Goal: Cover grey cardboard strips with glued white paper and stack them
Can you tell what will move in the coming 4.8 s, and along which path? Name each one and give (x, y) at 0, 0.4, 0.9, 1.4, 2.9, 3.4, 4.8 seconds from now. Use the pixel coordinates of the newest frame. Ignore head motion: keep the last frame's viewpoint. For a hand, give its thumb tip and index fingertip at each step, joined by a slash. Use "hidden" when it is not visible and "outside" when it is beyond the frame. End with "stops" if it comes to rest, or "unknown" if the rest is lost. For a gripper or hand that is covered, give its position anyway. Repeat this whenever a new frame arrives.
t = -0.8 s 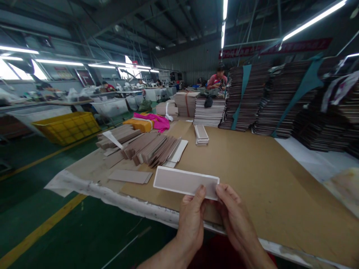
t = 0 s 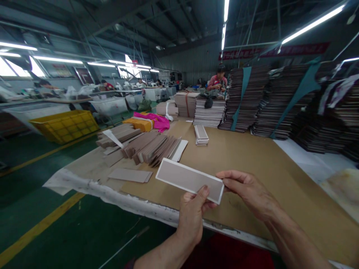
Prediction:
grey cardboard strip with white paper border: (190, 180) (182, 175) (185, 177) (180, 175) (184, 169) (188, 169) (235, 176)
left hand: (208, 186)/(209, 186) (201, 177)/(199, 177) (203, 178)/(202, 178) (197, 175)/(197, 175) (202, 173)/(199, 174) (205, 175)/(204, 176) (223, 193)/(231, 211)
right hand: (221, 179)/(218, 178) (225, 169)/(223, 177) (215, 169)/(213, 176) (210, 185)/(210, 176) (214, 185)/(222, 195) (232, 175)/(232, 170) (250, 144)/(231, 147)

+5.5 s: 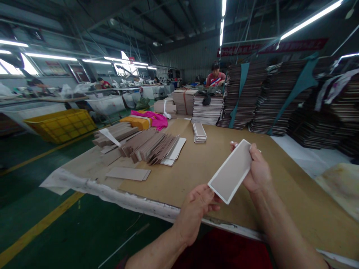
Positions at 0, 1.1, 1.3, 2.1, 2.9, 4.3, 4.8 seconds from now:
grey cardboard strip with white paper border: (232, 170) hidden hidden (325, 212) (269, 190) (196, 127) (196, 126)
left hand: (217, 193)/(222, 191) (219, 204)/(216, 222) (215, 199)/(216, 213) (289, 267)/(302, 232) (243, 211)/(244, 224) (195, 124)/(195, 129) unknown

